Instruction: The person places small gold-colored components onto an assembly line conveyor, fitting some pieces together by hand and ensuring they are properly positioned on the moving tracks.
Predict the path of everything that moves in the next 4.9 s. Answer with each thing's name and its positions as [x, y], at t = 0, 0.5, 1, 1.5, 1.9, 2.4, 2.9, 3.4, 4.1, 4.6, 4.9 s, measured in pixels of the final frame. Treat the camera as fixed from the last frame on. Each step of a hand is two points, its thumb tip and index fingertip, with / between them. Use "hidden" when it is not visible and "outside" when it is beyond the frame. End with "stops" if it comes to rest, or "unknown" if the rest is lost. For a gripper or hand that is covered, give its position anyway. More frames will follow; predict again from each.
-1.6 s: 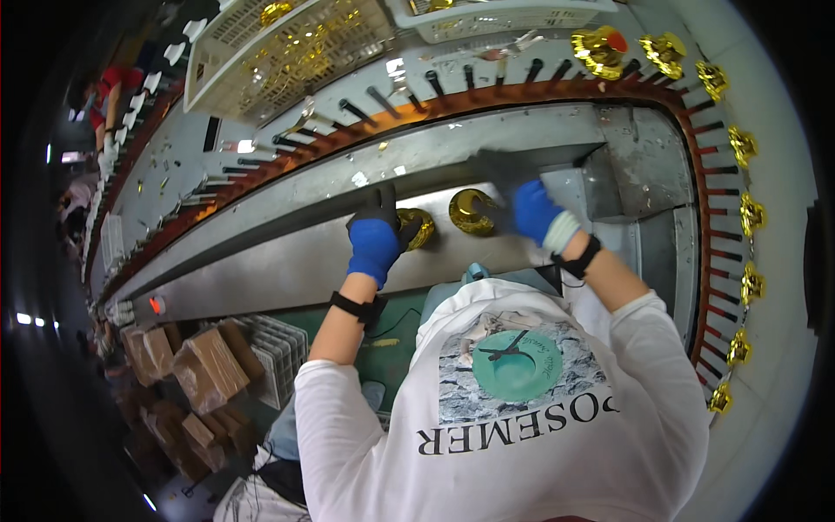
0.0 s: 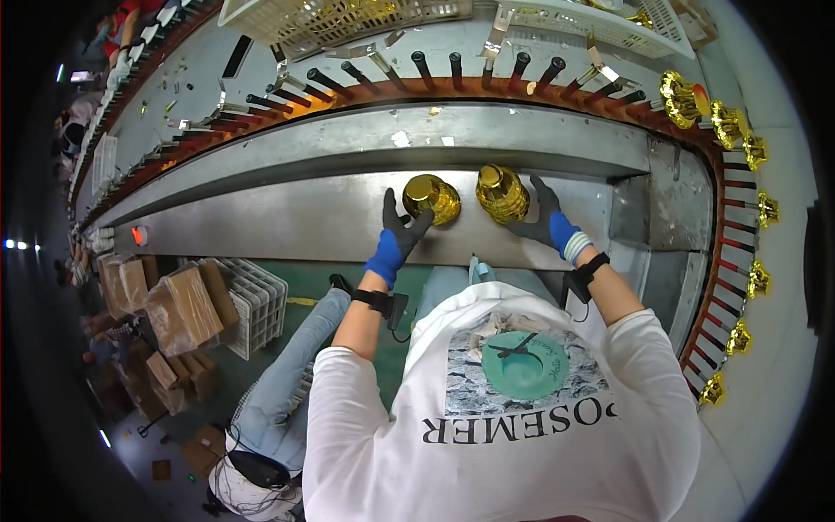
stack of gold cups: [433, 201] [370, 215] [296, 208] [281, 208] hidden hidden hidden hidden hidden hidden hidden
stack of gold cups: [502, 194] [415, 204] [338, 195] [349, 191] [349, 191] hidden hidden hidden hidden hidden hidden
gold flared cup: [423, 194] [342, 211] [278, 206] [266, 208] hidden hidden hidden hidden hidden hidden hidden
gold flared cup: [494, 184] [379, 207] hidden hidden hidden hidden hidden hidden hidden hidden hidden
gold flared cup: [682, 99] [682, 99] [682, 99] [682, 99] [476, 48] [493, 207] [530, 195] hidden hidden hidden hidden
gold flared cup: [728, 124] [728, 124] [728, 124] [728, 124] [574, 51] [551, 212] [580, 206] hidden hidden hidden hidden
gold flared cup: [754, 151] [754, 151] [754, 151] [754, 151] [754, 151] [754, 151] [584, 40] [506, 198] [522, 199] [522, 199] hidden
gold flared cup: hidden hidden hidden [743, 119] [743, 119] [743, 119] [672, 68] [571, 203] [574, 202] [574, 202] hidden
gold flared cup: hidden hidden hidden [778, 155] [778, 155] [778, 155] [778, 155] [778, 155] [778, 155] [572, 139] [501, 192]
gold flared cup: hidden hidden hidden hidden [787, 181] [787, 181] [787, 181] [787, 181] [787, 181] [631, 156] [549, 193]
left hand: [433, 209]/[394, 185] [367, 215]/[362, 195] [289, 211]/[284, 202] [363, 222]/[359, 206] [472, 43]/[462, 15] [493, 206]/[485, 184] [570, 44]/outside [498, 200]/[491, 171] [562, 138]/[548, 78] [537, 146]/[526, 103] [504, 196]/[489, 171]
right hand: [509, 218]/[530, 171] [396, 213]/[399, 182] [321, 212]/[323, 170] [499, 107]/[494, 73] [544, 55]/[547, 24] [537, 210]/[541, 190] [619, 41]/[628, 12] [556, 199]/[556, 174] [631, 130]/[652, 101] [609, 161]/[619, 133] [537, 188]/[545, 172]

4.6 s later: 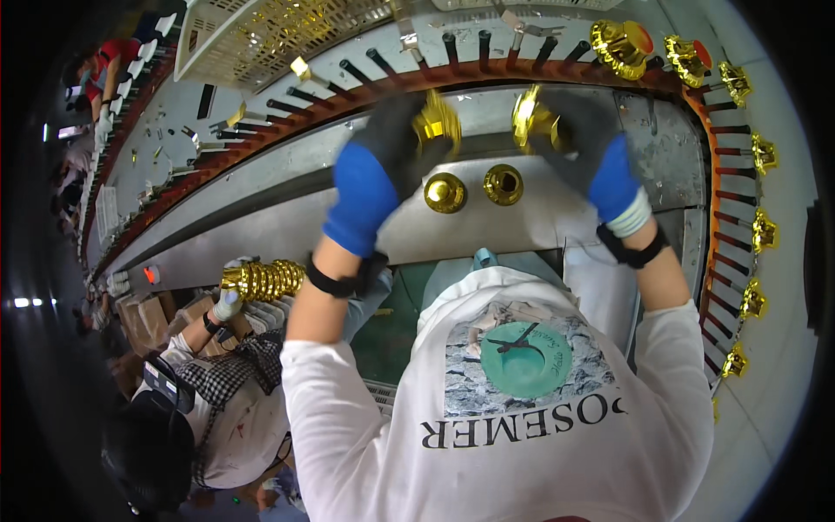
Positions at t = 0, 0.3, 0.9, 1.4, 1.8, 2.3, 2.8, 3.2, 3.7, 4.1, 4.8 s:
gold flared cup: [437, 125] [447, 187] [449, 196] hidden hidden hidden hidden hidden hidden hidden hidden
gold flared cup: [536, 120] [498, 177] [508, 190] hidden hidden hidden hidden hidden hidden hidden hidden
gold flared cup: [621, 47] [621, 47] [518, 44] [449, 175] [448, 194] [448, 194] [448, 194] hidden hidden hidden hidden
gold flared cup: [688, 60] [688, 60] [592, 40] [508, 170] [503, 187] [503, 187] [503, 187] hidden hidden hidden hidden
gold flared cup: [735, 82] [735, 82] [735, 82] [735, 82] [735, 82] [532, 28] [474, 79] [455, 190] [461, 194] [461, 194] hidden
gold flared cup: hidden hidden [685, 29] [685, 29] [685, 29] [623, 32] [562, 70] [506, 184] [524, 183] [524, 183] hidden
gold flared cup: hidden hidden hidden [727, 57] [727, 57] [727, 57] [727, 57] [727, 57] [595, 32] [513, 119] [493, 190]
gold flared cup: hidden hidden hidden hidden [756, 101] [756, 101] [756, 101] [756, 101] [637, 37] [586, 114] [549, 178]
left hand: [450, 136]/[429, 96] [459, 188]/[442, 166] [534, 34]/outside [455, 175]/[445, 154] [483, 170]/[467, 130] [546, 27]/outside [478, 96]/[462, 55] [458, 194]/[444, 163] [586, 34]/outside [504, 122]/[488, 91] [623, 89]/[617, 34]
right hand: [535, 131]/[539, 97] [490, 174]/[496, 156] [580, 18]/outside [518, 171]/[516, 140] [530, 144]/[536, 109] [607, 13]/outside [560, 86]/[566, 52] [499, 181]/[499, 160] [624, 16]/outside [575, 131]/[583, 94] [678, 36]/[693, 22]

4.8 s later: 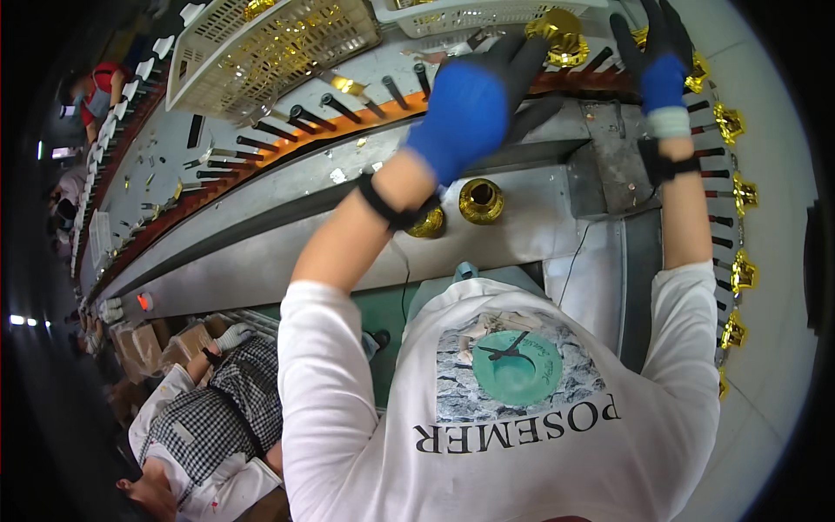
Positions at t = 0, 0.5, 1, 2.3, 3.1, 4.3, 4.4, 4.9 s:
gold flared cup: [557, 38] [483, 123] [439, 210] hidden hidden hidden hidden hidden
gold flared cup: [642, 43] [588, 81] [500, 194] hidden hidden hidden hidden hidden
gold flared cup: [695, 72] [695, 72] [695, 72] [396, 218] [287, 240] hidden hidden hidden
gold flared cup: [728, 123] [728, 123] [728, 123] [447, 209] [323, 223] hidden hidden hidden
stack of gold cups: hidden hidden hidden [402, 225] [314, 240] [280, 238] stops
stack of gold cups: hidden hidden hidden [449, 215] [341, 225] [326, 225] stops
gold flared cup: hidden hidden hidden [615, 49] [615, 49] [405, 76] [406, 101] [413, 255]
gold flared cup: hidden hidden hidden [672, 64] [672, 64] [481, 55] [477, 77] [408, 222]
left hand: [558, 101]/[547, 45] [491, 131]/[475, 92] [448, 198]/[427, 163] [402, 216]/[382, 180] [303, 230]/[300, 218] [400, 88]/[391, 56] [396, 112]/[385, 79] [408, 252]/[397, 234]
right hand: [629, 36]/[644, 19] [587, 95]/[584, 67] [497, 180]/[491, 156] [452, 205]/[450, 163] [332, 241]/[339, 196] [478, 64]/[486, 27] [477, 91]/[483, 53] [408, 222]/[404, 193]

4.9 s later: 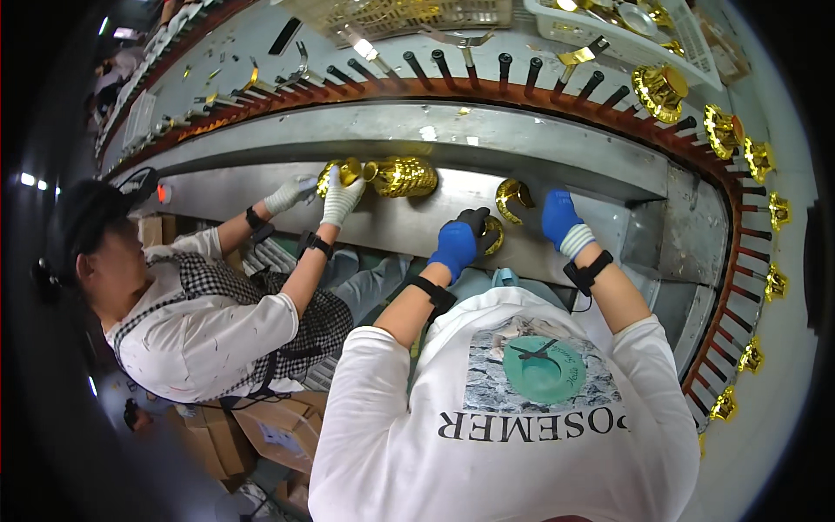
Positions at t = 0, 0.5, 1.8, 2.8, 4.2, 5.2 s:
stack of gold cups: [402, 177] [402, 177] [385, 170] [408, 160] stops
gold flared cup: [488, 235] [473, 214] hidden hidden hidden hidden
gold flared cup: [514, 201] [513, 217] [501, 189] hidden hidden hidden
gold flared cup: [660, 91] [660, 91] [660, 91] [481, 204] hidden hidden
gold flared cup: [722, 130] [722, 130] [722, 130] [526, 203] hidden hidden
gold flared cup: hidden hidden [673, 95] [673, 95] [483, 204] hidden
gold flared cup: hidden hidden [723, 119] [723, 119] [534, 209] hidden
gold flared cup: hidden hidden hidden [741, 136] [741, 136] [479, 205]
gold flared cup: hidden hidden hidden [769, 168] [769, 168] [529, 206]
left hand: [494, 230]/[487, 209] [473, 221]/[463, 196] [416, 212]/[421, 198] [486, 205]/[483, 182] [490, 206]/[478, 169] [483, 207]/[473, 177]
right hand: [513, 201]/[516, 173] [514, 220]/[518, 196] [371, 176]/[362, 147] [519, 203]/[523, 184] [531, 203]/[539, 174] [524, 204]/[528, 180]

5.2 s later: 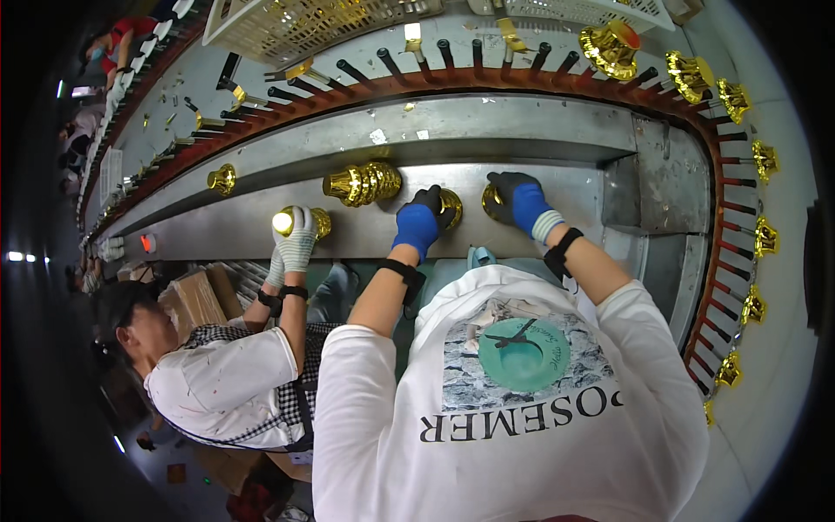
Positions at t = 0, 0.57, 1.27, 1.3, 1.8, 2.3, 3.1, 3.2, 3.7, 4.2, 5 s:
gold flared cup: [609, 50] [544, 45] [445, 204] [446, 205] [471, 216] hidden hidden hidden hidden hidden hidden
gold flared cup: [689, 76] [624, 62] [497, 197] [497, 197] [525, 205] hidden hidden hidden hidden hidden hidden
gold flared cup: [733, 99] [733, 99] [733, 99] [733, 99] [620, 68] [475, 200] [483, 214] hidden hidden hidden hidden
gold flared cup: hidden [706, 83] [706, 83] [706, 83] [647, 67] [543, 194] [534, 203] [534, 203] hidden hidden hidden
gold flared cup: hidden hidden [745, 120] [745, 120] [745, 120] [745, 120] [654, 70] [622, 60] [472, 184] [480, 205] [480, 205]
gold flared cup: hidden hidden hidden hidden [754, 131] [754, 131] [679, 72] [658, 67] [549, 197] stops
gold flared cup: hidden hidden hidden hidden hidden hidden [753, 131] [753, 131] [753, 131] [753, 131] [625, 116]
gold flared cup: hidden hidden hidden hidden hidden hidden [769, 162] [769, 162] [769, 162] [769, 162] [684, 140]
left hand: [451, 210]/[434, 181] [561, 36]/[543, 1] [452, 199]/[435, 173] [454, 199]/[436, 170] [617, 50]/[600, 23] [472, 192]/[456, 168] [648, 66]/[636, 39] [628, 55]/[617, 34] [473, 179]/[460, 151] [486, 194]/[467, 149] [585, 114]/[573, 76]
right hand: [492, 198]/[491, 172] [615, 43]/[622, 21] [494, 198]/[492, 166] [496, 196]/[494, 161] [643, 46]/[651, 29] [544, 189]/[545, 154] [666, 55]/[676, 36] [654, 51]/[661, 33] [555, 188]/[548, 160] [550, 182]/[552, 149] [633, 140]/[642, 106]

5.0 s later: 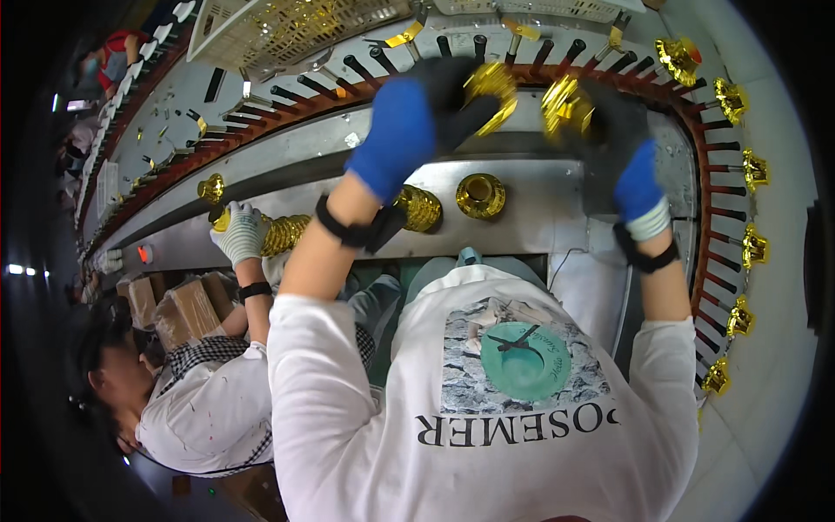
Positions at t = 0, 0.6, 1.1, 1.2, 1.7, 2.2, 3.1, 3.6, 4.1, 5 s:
gold flared cup: [489, 98] [416, 215] [411, 216] [401, 216] [275, 218] [265, 209] stops
gold flared cup: [566, 110] [465, 204] [474, 182] [443, 183] [265, 204] hidden hidden hidden hidden hidden
stack of gold cups: hidden [423, 217] [424, 212] [413, 212] [287, 217] [281, 210] stops
stack of gold cups: hidden [478, 202] [493, 191] [472, 192] [337, 198] [328, 199] [328, 199] [328, 199] [328, 199] hidden
gold flared cup: [677, 60] [677, 60] [677, 60] [677, 60] [677, 60] [677, 60] [363, 209] [385, 203] [385, 203] hidden
gold flared cup: [729, 99] [729, 99] [729, 99] [729, 99] [729, 99] [729, 99] [426, 198] [451, 194] [451, 194] hidden
gold flared cup: hidden hidden hidden hidden hidden [364, 22] [364, 22] [364, 22] [321, 80] [377, 208]
gold flared cup: hidden hidden hidden hidden hidden [510, 10] [510, 10] [510, 10] [425, 76] [446, 196]
gold flared cup: hidden hidden hidden hidden hidden hidden outside outside outside [354, 23]
gold flared cup: hidden hidden hidden hidden hidden hidden [660, 13] [660, 13] [660, 13] [484, 17]
left hand: [491, 103]/[475, 62] [427, 219]/[395, 181] [439, 224]/[423, 202] [425, 222]/[417, 207] [291, 217]/[287, 208] [272, 254]/[264, 248] [371, 209]/[363, 180] [399, 178]/[385, 139] [358, 96]/[335, 58] [432, 41]/outside
right hand: [566, 127]/[577, 85] [475, 205]/[472, 165] [480, 216]/[484, 176] [452, 215]/[452, 182] [308, 217]/[313, 184] [334, 222]/[349, 189] [425, 197]/[421, 173] [453, 153]/[452, 121] [448, 90]/[439, 59] [515, 22]/outside

